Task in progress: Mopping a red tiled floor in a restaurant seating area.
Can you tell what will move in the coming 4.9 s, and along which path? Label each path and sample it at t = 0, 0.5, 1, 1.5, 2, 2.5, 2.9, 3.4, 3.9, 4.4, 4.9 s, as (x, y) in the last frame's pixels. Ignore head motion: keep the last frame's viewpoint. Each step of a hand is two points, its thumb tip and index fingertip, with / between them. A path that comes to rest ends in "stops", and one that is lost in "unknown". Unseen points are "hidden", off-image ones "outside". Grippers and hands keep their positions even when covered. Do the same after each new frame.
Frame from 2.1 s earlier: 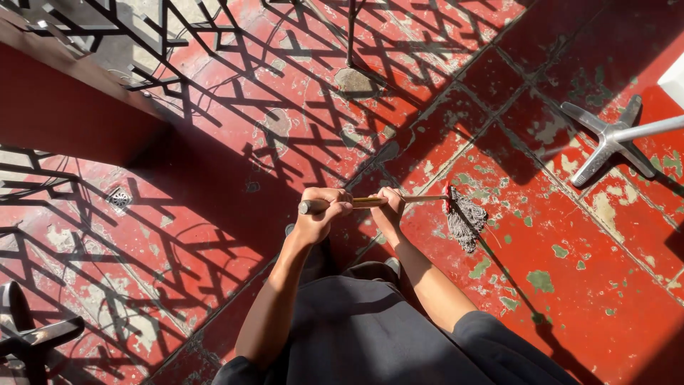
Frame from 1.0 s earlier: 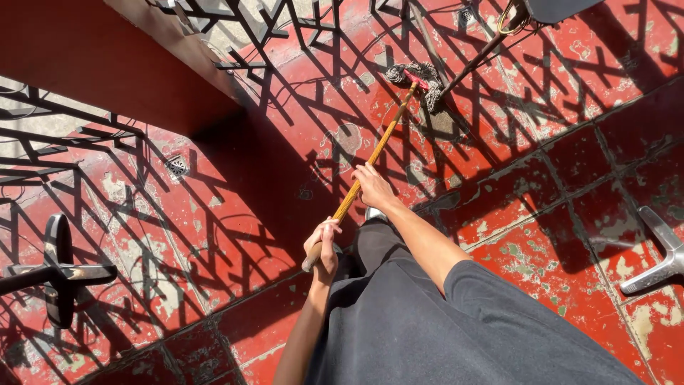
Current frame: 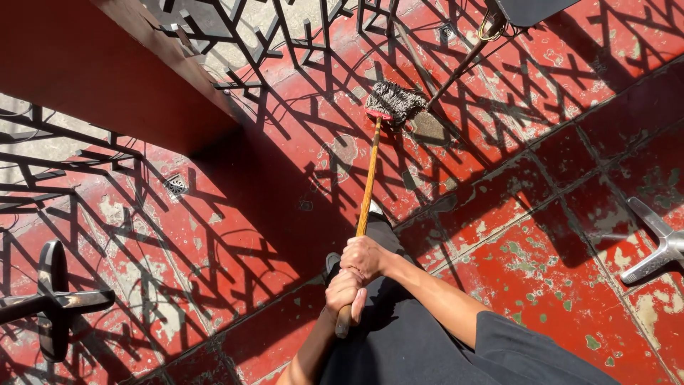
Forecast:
string mop with wooden handle: (370, 182) (399, 87) (364, 137) (362, 131) (367, 87) (346, 166) (351, 124) (349, 119) (319, 243) (324, 166) (308, 173)
left hand: (363, 286)/(356, 295) (407, 158)/(403, 162) (371, 239)/(365, 252) (374, 217)/(371, 228) (384, 145)/(380, 150) (376, 262)/(370, 268) (383, 198)/(377, 203) (385, 189)/(381, 194) (354, 349)/(346, 362) (356, 240)/(354, 245) (338, 247)/(336, 253)
right hand: (349, 271)/(357, 265) (380, 145)/(381, 137) (344, 210)/(343, 199) (357, 220)/(362, 213) (360, 139)/(362, 133) (354, 252)/(361, 240) (359, 190)/(361, 184) (354, 175)/(357, 162) (343, 337)/(342, 320) (335, 231)/(336, 224) (316, 230)/(317, 220)

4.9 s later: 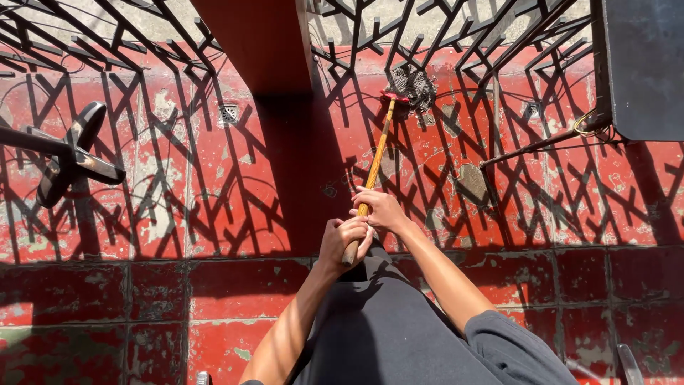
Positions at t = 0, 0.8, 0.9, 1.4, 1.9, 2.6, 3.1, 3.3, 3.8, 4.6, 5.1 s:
string mop with wooden handle: (377, 160) (373, 167) (378, 148) (353, 182) (329, 210) (329, 198) (329, 159) (343, 160) (350, 140) (268, 184) (271, 207)
left hand: (373, 236)/(368, 240) (390, 254)/(379, 259) (397, 232)/(388, 232) (379, 274)/(368, 281) (356, 318)/(338, 330) (364, 302)/(354, 310) (363, 237)/(356, 245) (384, 244)/(376, 248) (392, 227)/(383, 232) (281, 266)/(271, 275) (224, 292)/(211, 298)
right hand: (352, 214)/(357, 206) (363, 229)/(367, 221) (369, 207)/(373, 201) (346, 231)/(358, 225) (327, 272)/(339, 266) (331, 254)/(338, 246) (337, 208)/(338, 204) (343, 205)/(353, 202) (353, 194)/(361, 187) (269, 221)/(280, 217) (261, 228)/(275, 228)

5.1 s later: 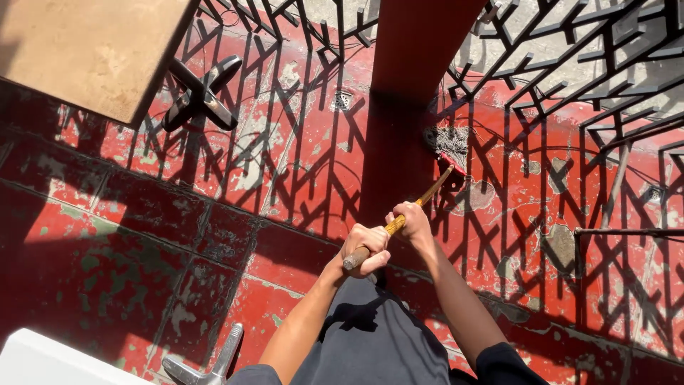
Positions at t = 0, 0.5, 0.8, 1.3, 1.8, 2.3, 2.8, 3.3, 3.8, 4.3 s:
string mop with wooden handle: (426, 197) (523, 311) outside (556, 382) (506, 182) (492, 255) outside (417, 366) (407, 147) (379, 129)
left hand: (385, 258)/(370, 259) (462, 306)/(443, 297) (512, 369)/(497, 362) (525, 345)/(506, 340) (443, 189)/(431, 183) (462, 199)/(441, 190) outside/(412, 379) (392, 322)/(386, 312) (322, 135)/(314, 127) (302, 100)/(295, 96)
right hand: (388, 214)/(400, 218) (456, 277)/(460, 289) (503, 354)/(498, 370) (509, 324)/(502, 336) (442, 169)/(446, 179) (451, 206)/(448, 217) (423, 373)/(416, 384) (414, 320)/(410, 321) (378, 140)/(381, 149) (355, 122)/(358, 136)

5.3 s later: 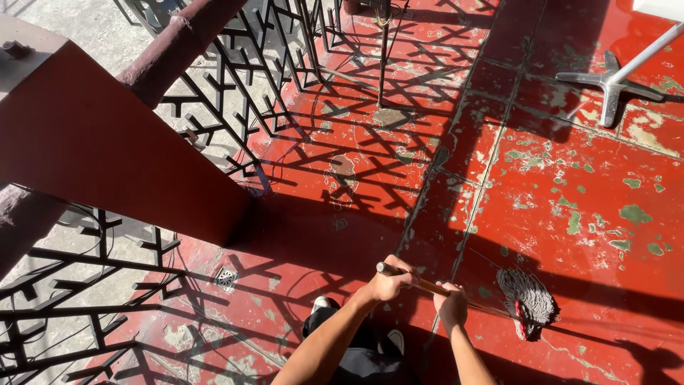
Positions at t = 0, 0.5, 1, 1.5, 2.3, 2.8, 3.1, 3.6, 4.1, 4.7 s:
string mop with wooden handle: (470, 303) (287, 230) (227, 231) (394, 287) (627, 267) outside outside outside outside outside
left hand: (411, 279)/(409, 284) (201, 260)/(193, 271) (189, 287)/(181, 303) (284, 305)/(272, 308) (584, 285)/(572, 281) (668, 269)/(658, 270) outside outside outside outside
right hand: (437, 281)/(440, 291) (271, 234)/(280, 245) (216, 254)/(228, 255) (347, 290)/(350, 289) (566, 277)/(575, 270) (636, 269)/(648, 262) outside outside outside outside

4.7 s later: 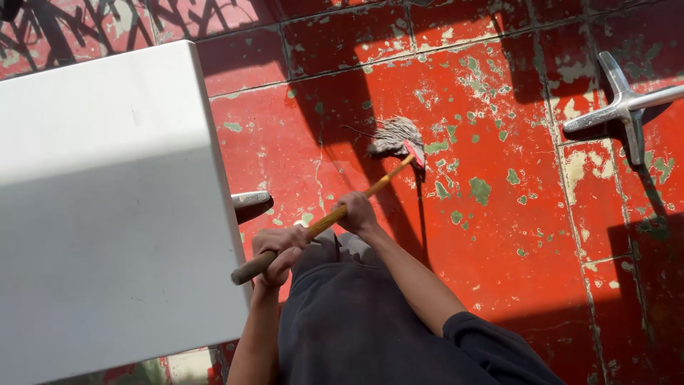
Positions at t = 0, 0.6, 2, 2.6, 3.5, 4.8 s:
string mop with wooden handle: (374, 189) (391, 254) outside outside (477, 384) outside
left hand: (294, 253)/(288, 259) (317, 291)/(310, 292) outside outside outside outside
right hand: (333, 207)/(342, 211) (356, 244)/(365, 253) outside outside (410, 350)/(420, 353) outside

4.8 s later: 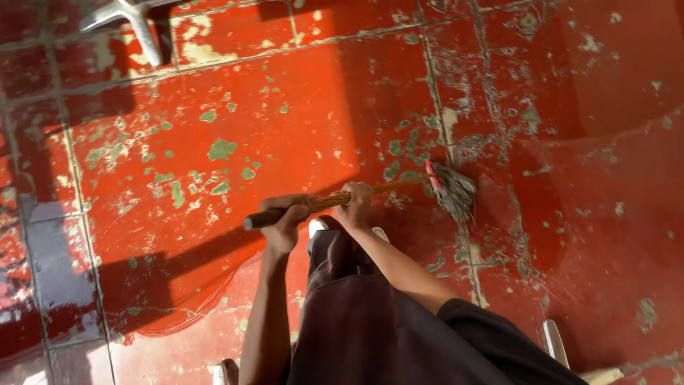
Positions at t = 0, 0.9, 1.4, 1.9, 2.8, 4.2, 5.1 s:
string mop with wooden handle: (379, 188) (180, 180) (372, 96) (468, 171) (207, 170) (499, 235) (576, 221)
left hand: (304, 209)/(305, 214) (144, 270)/(144, 281) (302, 113)/(301, 120) (423, 146)/(426, 149) (190, 251)/(182, 261) (438, 273)/(428, 275) (516, 250)/(511, 256)
right hand: (334, 190)/(345, 199) (185, 227)/(184, 220) (333, 113)/(339, 116) (438, 157)/(439, 167) (202, 209)/(213, 203) (438, 231)/(446, 237) (508, 227)/(514, 231)

